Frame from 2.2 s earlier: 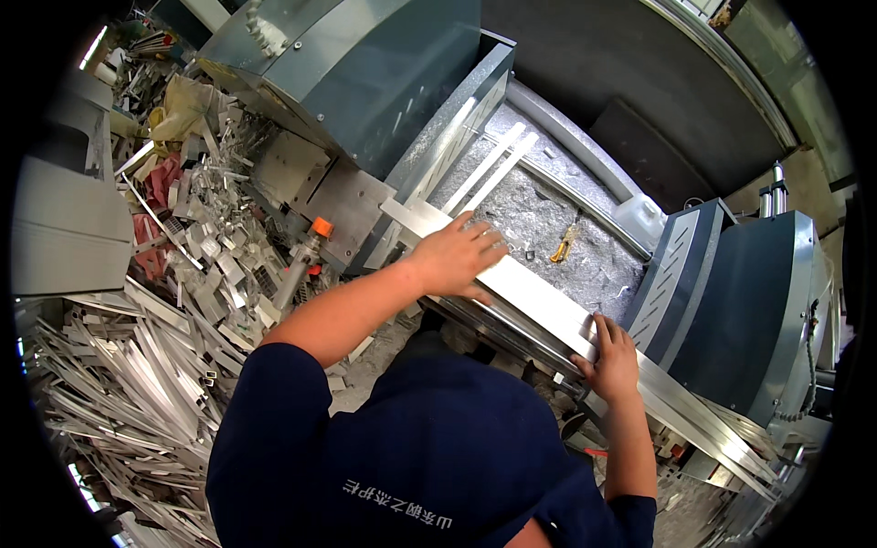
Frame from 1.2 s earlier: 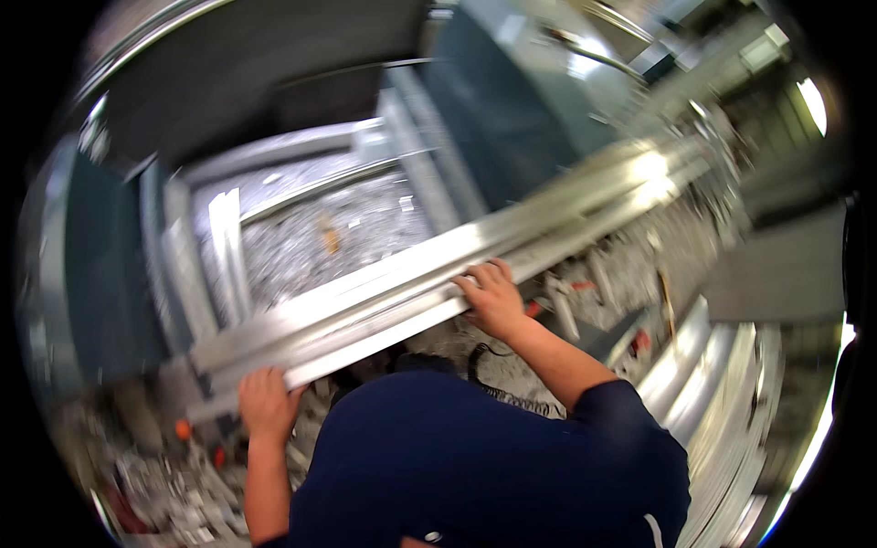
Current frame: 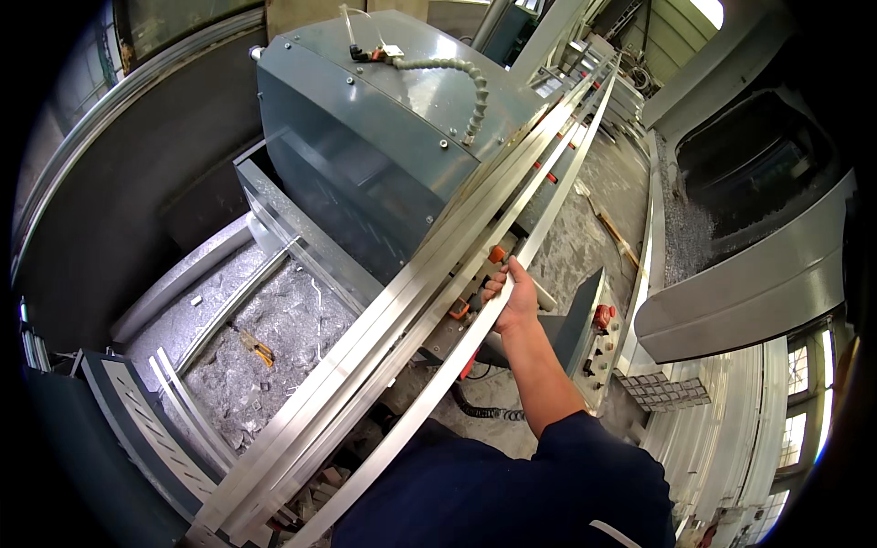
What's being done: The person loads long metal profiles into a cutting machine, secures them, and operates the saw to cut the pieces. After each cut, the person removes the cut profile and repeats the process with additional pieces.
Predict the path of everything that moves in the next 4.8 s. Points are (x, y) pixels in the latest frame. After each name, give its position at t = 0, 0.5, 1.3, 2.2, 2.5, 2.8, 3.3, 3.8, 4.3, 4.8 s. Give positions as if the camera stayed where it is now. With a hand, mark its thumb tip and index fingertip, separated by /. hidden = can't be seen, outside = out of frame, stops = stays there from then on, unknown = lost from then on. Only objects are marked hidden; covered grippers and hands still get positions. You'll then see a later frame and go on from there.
bundle of long aluminum profiles: (411, 285) (411, 285) (396, 308) (420, 288) stops
long aluminum profile: (482, 325) (480, 319) (414, 281) hidden hidden hidden hidden hidden hidden hidden
long aluminum profile: (441, 301) (441, 301) (441, 301) (398, 361) (472, 321) (476, 334) (464, 344) (459, 343) (458, 363) (462, 363)
left hand: outside outside (245, 515)/(222, 503) (262, 507)/(254, 500) (285, 547)/(273, 542) outside outside outside outside outside
right hand: (513, 254)/(508, 267) (506, 250)/(498, 256) (447, 224)/(459, 229) (428, 316)/(433, 333) (498, 262)/(483, 270) (504, 267)/(502, 282) (480, 287)/(480, 299) (476, 282)/(475, 295) (473, 307)/(470, 317) (479, 304)/(481, 317)

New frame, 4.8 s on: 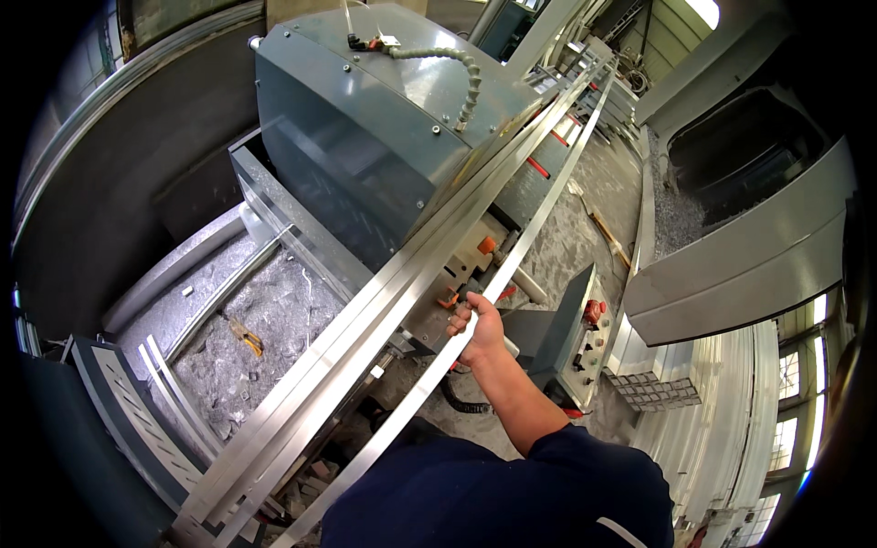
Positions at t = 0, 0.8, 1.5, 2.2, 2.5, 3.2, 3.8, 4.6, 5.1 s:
bundle of long aluminum profiles: (408, 278) (408, 278) (408, 278) (276, 415) (288, 398) (304, 374) (298, 384) (242, 480) (236, 469)
long aluminum profile: (451, 351) (439, 354) (377, 401) (268, 513) stops
left hand: outside outside outside (256, 488)/(212, 481) (251, 457)/(225, 464) (249, 443)/(226, 443) (269, 463)/(231, 434) (227, 517)/(192, 495) (216, 507)/(184, 488)
right hand: (469, 293)/(471, 306) (454, 299)/(454, 305) (425, 353)/(449, 355) (391, 305)/(363, 293) (380, 293)/(364, 281) (382, 288)/(367, 270) (375, 322)/(347, 296) (269, 423)/(279, 405) (263, 384)/(265, 374)

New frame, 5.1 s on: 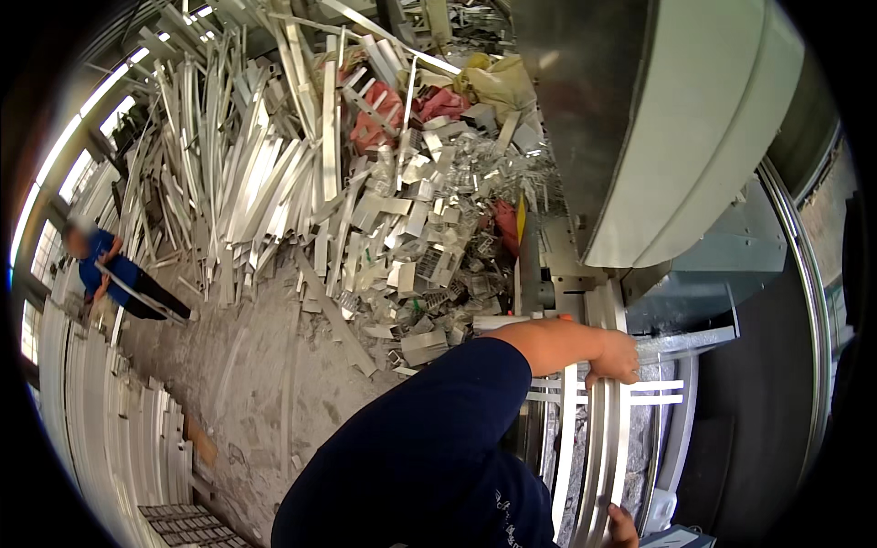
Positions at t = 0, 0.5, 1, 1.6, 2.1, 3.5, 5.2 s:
bundle of long aluminum profiles: (604, 459) (619, 414) (610, 437) (606, 450) (600, 456) (622, 452) (630, 446)
left hand: (587, 382)/(618, 373) (622, 365)/(639, 356) (550, 304)/(547, 292) (594, 268)/(590, 258) (595, 292)/(592, 271) (582, 320)/(581, 302) (608, 313)/(601, 310)
right hand: (609, 507)/(604, 498) (595, 488)/(639, 461) (589, 487)/(631, 469) (590, 486)/(626, 477) (589, 490)/(621, 483) (602, 508)/(616, 502) (606, 498)/(615, 489)

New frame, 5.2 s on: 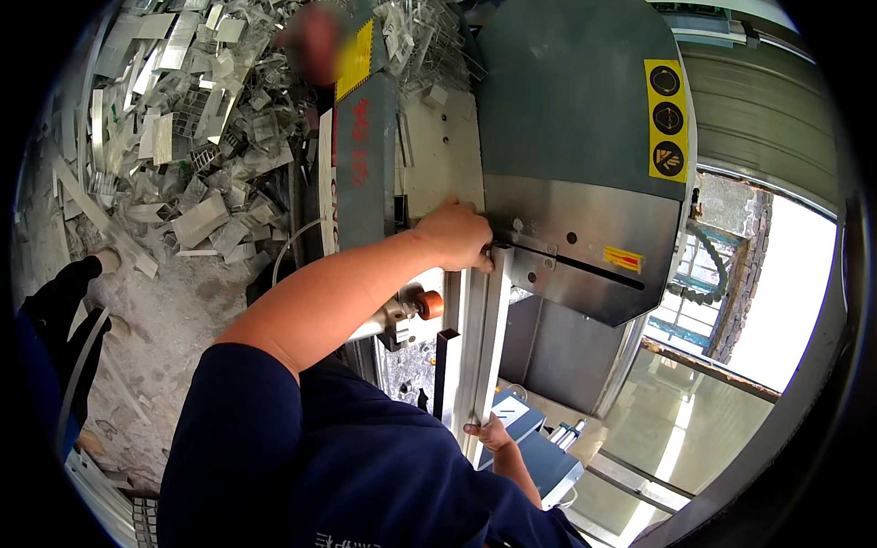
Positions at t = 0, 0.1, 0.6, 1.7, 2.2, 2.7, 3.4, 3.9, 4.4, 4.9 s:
bundle of long aluminum profiles: (480, 384) (477, 385) (493, 342) (476, 390) (471, 388) (472, 388) (474, 392) (477, 383) (483, 380) (483, 378)
left hand: (487, 275)/(472, 255) (486, 272)/(470, 253) (478, 268)/(482, 242) (469, 263)/(456, 250) (463, 256)/(453, 247) (467, 261)/(452, 245) (487, 263)/(465, 247) (465, 401)/(449, 395) (482, 350)/(455, 365) (466, 385)/(450, 381)

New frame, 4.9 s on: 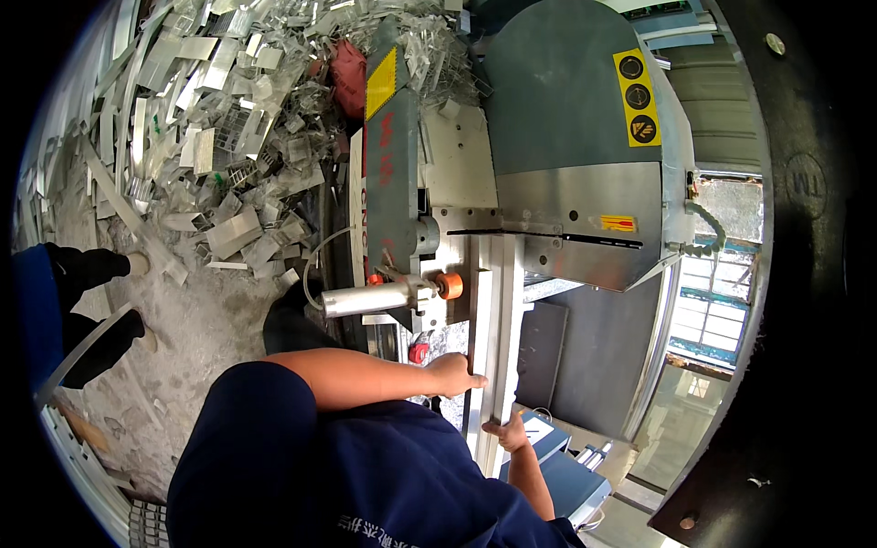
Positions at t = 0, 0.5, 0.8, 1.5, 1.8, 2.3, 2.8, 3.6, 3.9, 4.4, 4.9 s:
bundle of long aluminum profiles: (504, 384) (499, 386) (499, 385) (486, 403) (478, 494) (464, 494) (462, 505) (459, 500) (459, 504) (458, 503) (465, 506)
long aluminum profile: (476, 397) (469, 392) (469, 390) (437, 381) (452, 499) (449, 504) (431, 500) (434, 499) stops
left hand: (487, 380)/(471, 380) (478, 348)/(460, 354) (487, 358)/(479, 351) (451, 364)/(437, 360) (473, 422)/(494, 410) (470, 398)/(487, 390) (468, 403)/(486, 390) (475, 407)/(488, 387) (474, 408)/(488, 388) (474, 409)/(487, 385) (470, 424)/(491, 398)
right hand: (482, 428)/(487, 414) (481, 428)/(486, 413) (482, 426)/(486, 414) (475, 406)/(503, 390) (464, 414)/(486, 411) (454, 503)/(466, 508) (444, 496)/(430, 497) (448, 498)/(435, 500) (445, 497)/(433, 501) (447, 498)/(437, 502) (448, 498)/(440, 502)

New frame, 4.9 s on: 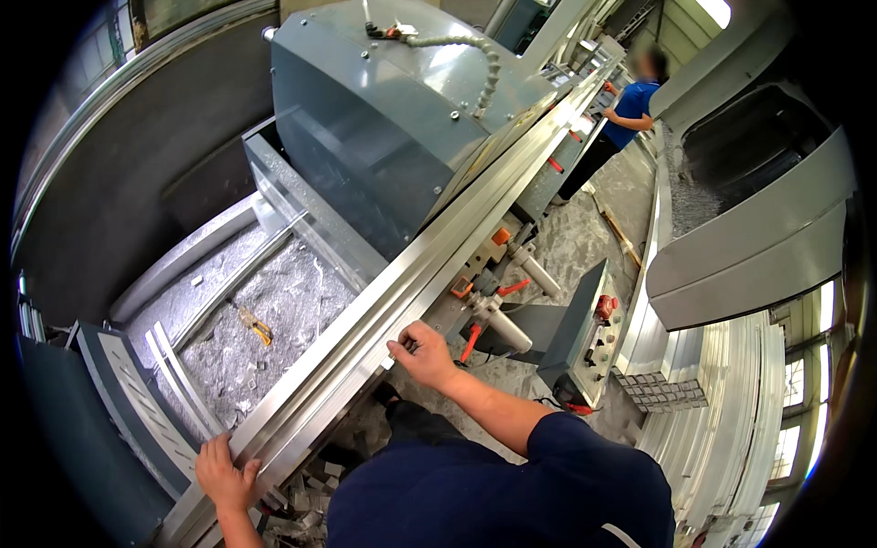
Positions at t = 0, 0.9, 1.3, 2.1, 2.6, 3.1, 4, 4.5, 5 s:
bundle of long aluminum profiles: (408, 270) (304, 375) (300, 367) (379, 290) (399, 279) (406, 273) (430, 262) (492, 204) (514, 178)
long aluminum profile: (417, 310) (354, 348) (341, 340) (382, 298) hidden hidden hidden hidden hidden
left hand: (263, 459)/(227, 439) (257, 435)/(235, 421) (274, 447)/(235, 429) (260, 479)/(220, 435) (261, 474)/(231, 441) (316, 416)/(286, 377) (302, 451)/(270, 401) (420, 311)/(406, 263) (420, 301)/(409, 264)
right hand: (392, 344)/(406, 344) (403, 292)/(410, 316) (397, 282)/(405, 302) (364, 318)/(360, 327) (334, 370)/(320, 362) (363, 373)/(348, 382) (426, 288)/(399, 286) (522, 182)/(490, 188) (533, 152)/(509, 159)

